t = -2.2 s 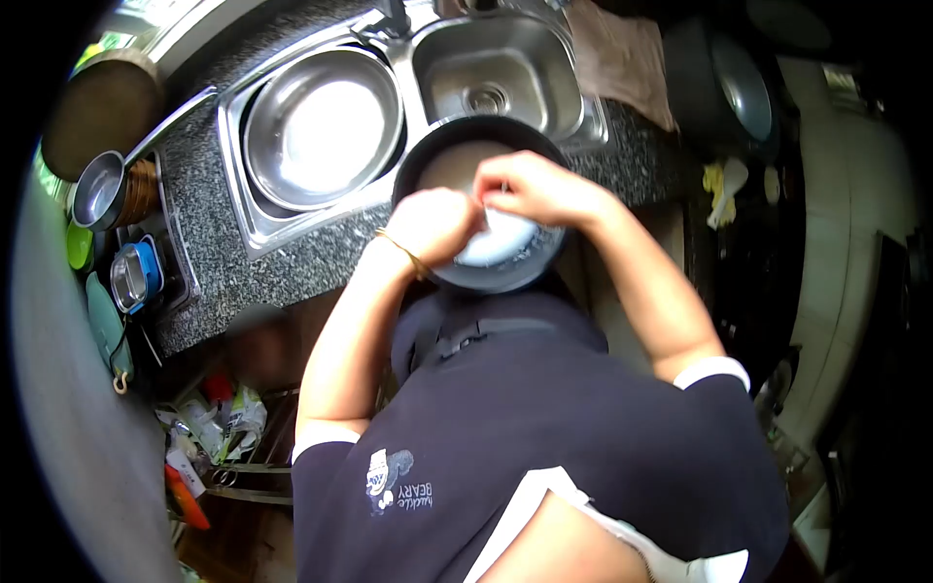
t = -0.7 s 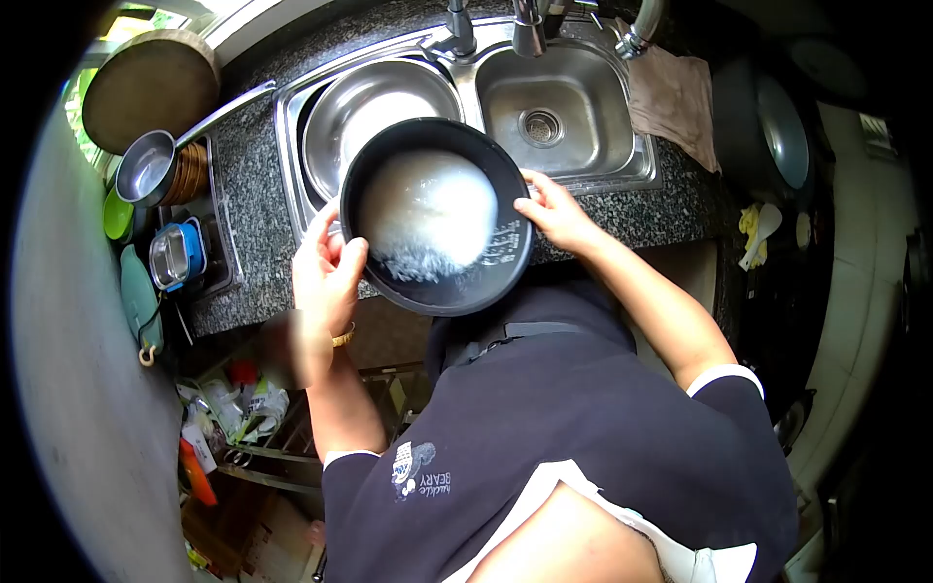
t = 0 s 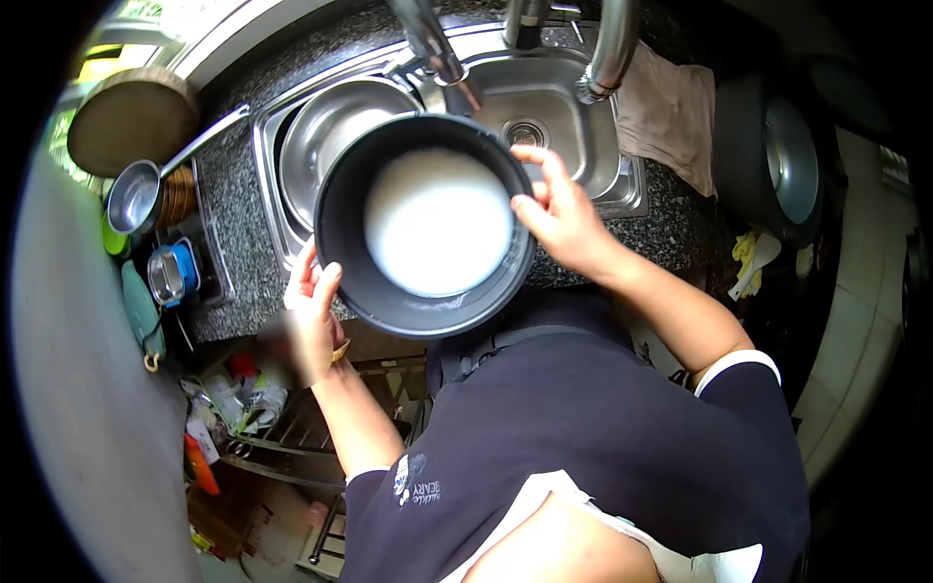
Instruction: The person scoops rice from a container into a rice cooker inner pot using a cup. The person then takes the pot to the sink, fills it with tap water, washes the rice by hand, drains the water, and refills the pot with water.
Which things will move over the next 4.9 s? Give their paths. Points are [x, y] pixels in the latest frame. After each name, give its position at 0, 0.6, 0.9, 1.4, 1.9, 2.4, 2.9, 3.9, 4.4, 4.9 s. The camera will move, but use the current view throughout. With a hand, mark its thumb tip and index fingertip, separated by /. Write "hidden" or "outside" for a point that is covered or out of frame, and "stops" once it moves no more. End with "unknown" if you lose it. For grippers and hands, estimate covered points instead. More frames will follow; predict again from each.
black rice cooker inner pot: [426, 224] [369, 239] [318, 255] [297, 261] [294, 259] [310, 270] [291, 262] [294, 260] [294, 261] [404, 215]
left hand: [334, 268]/[315, 235] [321, 307]/[278, 236] [264, 309]/[235, 247] [245, 316]/[223, 257] [238, 311]/[219, 255] unknown
right hand: [519, 201]/[518, 156] [458, 205]/[458, 178] [411, 227]/[410, 205] [388, 232]/[389, 211] [386, 232]/[387, 212] [387, 237]/[388, 217] [385, 238]/[384, 220] [386, 239]/[385, 224] [385, 239]/[387, 224] [482, 211]/[473, 192]

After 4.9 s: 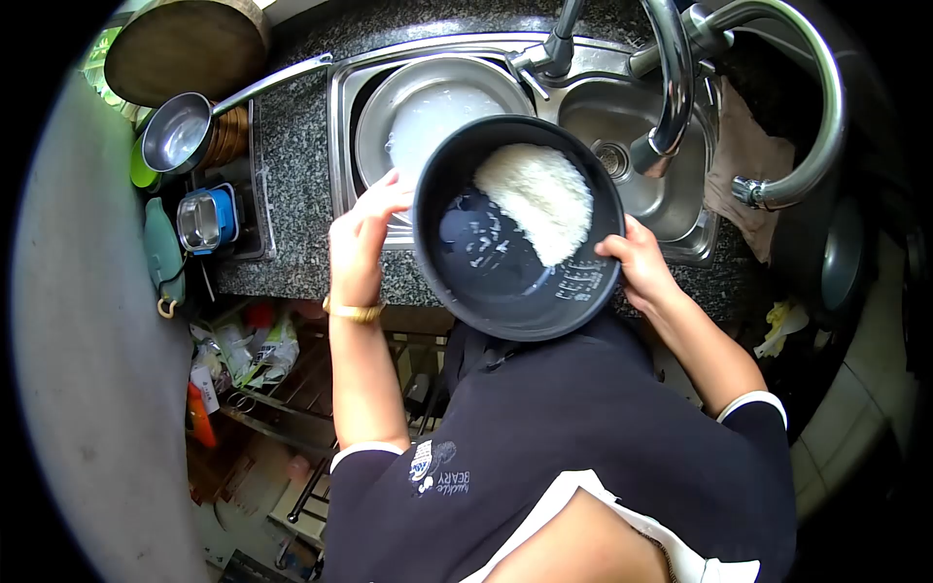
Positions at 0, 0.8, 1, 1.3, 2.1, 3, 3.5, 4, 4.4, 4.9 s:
black rice cooker inner pot: [519, 229] [584, 224] [578, 224] [559, 230] [607, 197] [596, 232] [576, 239] [579, 204] [611, 204] [592, 215]
left hand: [389, 207]/[411, 181] [538, 100]/[528, 96] [500, 119]/[498, 119] [485, 172]/[488, 162] [518, 223]/[513, 190] [512, 258]/[503, 224] [501, 252]/[493, 214] [509, 253]/[492, 212] [528, 229]/[519, 211] [523, 222]/[511, 192]
right hand: [599, 247]/[592, 224] [642, 275]/[645, 266] [638, 275]/[640, 266] [621, 275]/[625, 267] [674, 240]/[678, 232] [672, 248]/[671, 237] [644, 247]/[647, 243] [637, 225]/[637, 207] [691, 211]/[710, 223] [640, 253]/[646, 248]

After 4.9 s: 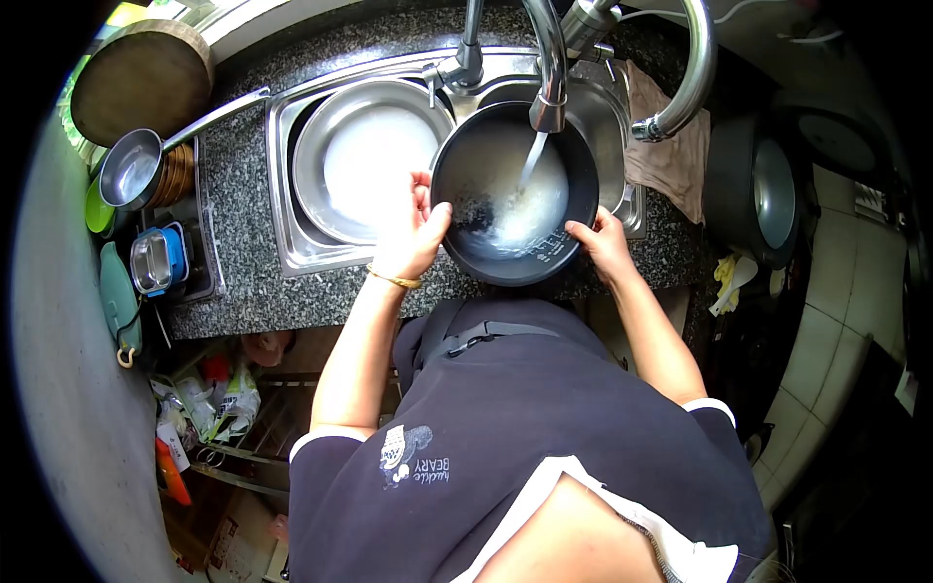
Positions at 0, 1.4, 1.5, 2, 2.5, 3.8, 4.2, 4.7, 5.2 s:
black rice cooker inner pot: [513, 194] [520, 193] [514, 195] [512, 193] [517, 195] [490, 207] [464, 216] [469, 222] [483, 227]
left hand: [449, 205]/[434, 181] [129, 110]/[130, 99] [94, 246]/[86, 212] [237, 313]/[219, 259] [377, 363]/[389, 354] [389, 369]/[381, 365] outside/[167, 573] outside [419, 302]/[413, 278]
right hand: [569, 226]/[573, 222] [589, 230]/[591, 210] [583, 229]/[588, 212] [582, 225]/[586, 210] [585, 233]/[587, 216] [560, 242]/[561, 223] [536, 244]/[535, 228] [541, 251]/[542, 234] [553, 248]/[556, 238]

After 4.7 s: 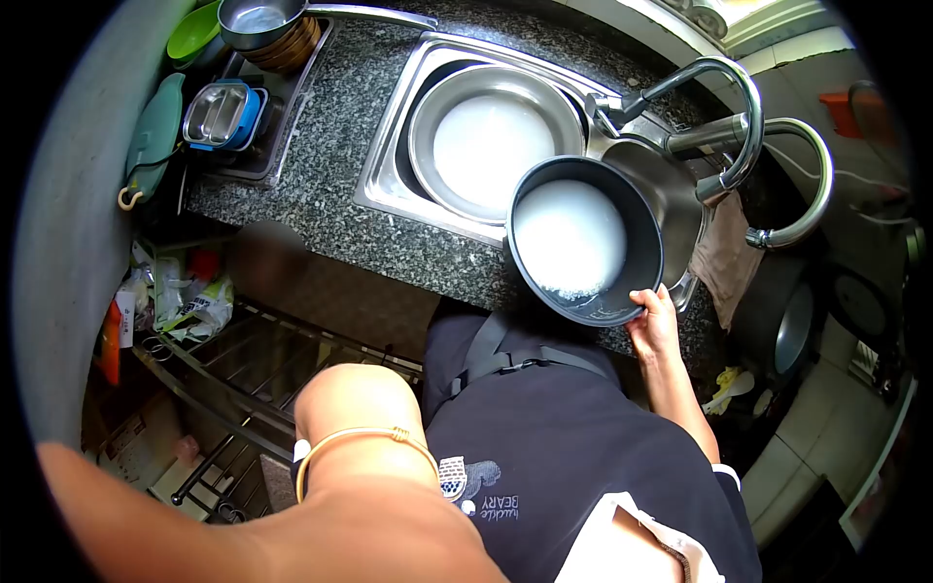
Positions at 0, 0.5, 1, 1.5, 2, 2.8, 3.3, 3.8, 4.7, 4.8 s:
left hand: outside [617, 280]/[618, 258] [597, 288]/[610, 270] [600, 274]/[614, 256] [592, 269]/[595, 245] [572, 295]/[580, 271] [567, 255]/[584, 243] [562, 249]/[580, 230] [526, 194]/[533, 172] [521, 192]/[527, 169]
right hand: [635, 293]/[641, 280] [643, 295]/[650, 288] [643, 296]/[650, 258] [650, 287]/[645, 256] [648, 286]/[653, 284] [645, 288]/[659, 296] [644, 290]/[659, 299] [640, 293]/[655, 302] [637, 304]/[675, 227] [635, 303]/[669, 224]

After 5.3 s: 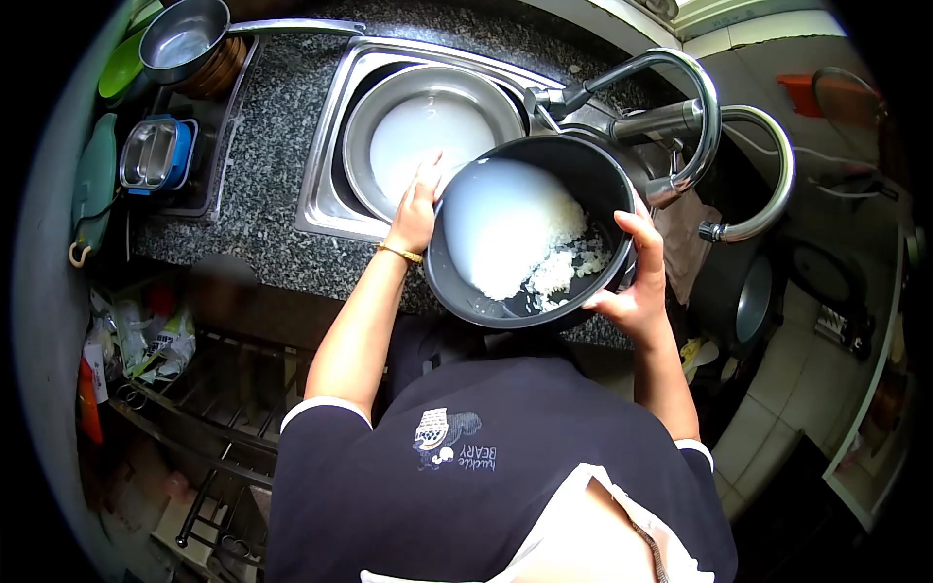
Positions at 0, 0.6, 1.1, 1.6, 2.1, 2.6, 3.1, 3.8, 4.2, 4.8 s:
black rice cooker inner pot: [532, 232] [532, 233] [531, 234] [529, 233] [529, 232] [527, 233] [524, 231] [520, 229] [522, 230] [559, 267]
left hand: [429, 172]/[440, 157] [435, 171]/[443, 156] [441, 174]/[449, 162] [439, 170]/[452, 162] [440, 169]/[453, 163] [442, 170]/[455, 165] [441, 170]/[457, 168] [446, 174]/[462, 173] [444, 200]/[430, 150] [579, 155]/[564, 129]
right hand: [580, 307]/[620, 214] [577, 308]/[622, 212] [577, 308]/[622, 206] [573, 297]/[619, 201] [570, 288]/[614, 193] [563, 281]/[611, 186] [552, 272]/[605, 175] [546, 257]/[598, 160] [602, 272]/[621, 204] [577, 325]/[569, 316]

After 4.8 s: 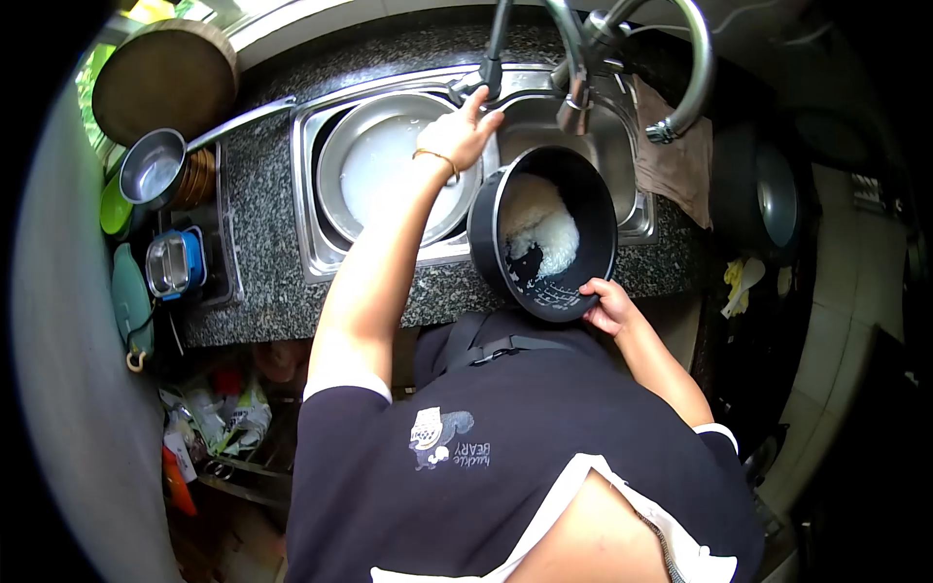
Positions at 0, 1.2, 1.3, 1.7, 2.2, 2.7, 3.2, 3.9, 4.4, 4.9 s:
black rice cooker inner pot: [544, 233] [556, 188] [568, 176] [554, 180] [565, 168] [551, 163] [554, 178] [535, 197] [502, 206] [537, 160]
chrome faucet lever: [464, 96] [462, 100] [462, 100] [462, 100] [462, 100] [462, 100] [460, 101] [494, 85] hidden hidden
pinkish-brown cloth: [674, 157] [674, 157] [674, 157] [674, 157] [674, 157] [674, 157] [674, 157] [674, 157] [637, 91] [635, 232]
left hand: [498, 122]/[481, 104] [391, 138]/[380, 128] [385, 142]/[375, 133] [389, 148]/[379, 139] [395, 153]/[387, 143] [399, 142]/[395, 135] [449, 105]/[445, 131] [481, 243]/[484, 240] [471, 261]/[476, 256] [493, 226]/[498, 231]
right hand: [582, 285]/[572, 278] [607, 233]/[599, 225] [614, 225]/[607, 222] [609, 229]/[606, 205] [615, 216]/[638, 176] [596, 214]/[588, 206] [594, 228]/[586, 224] [648, 175]/[660, 155] [602, 97]/[602, 77] [621, 254]/[617, 242]

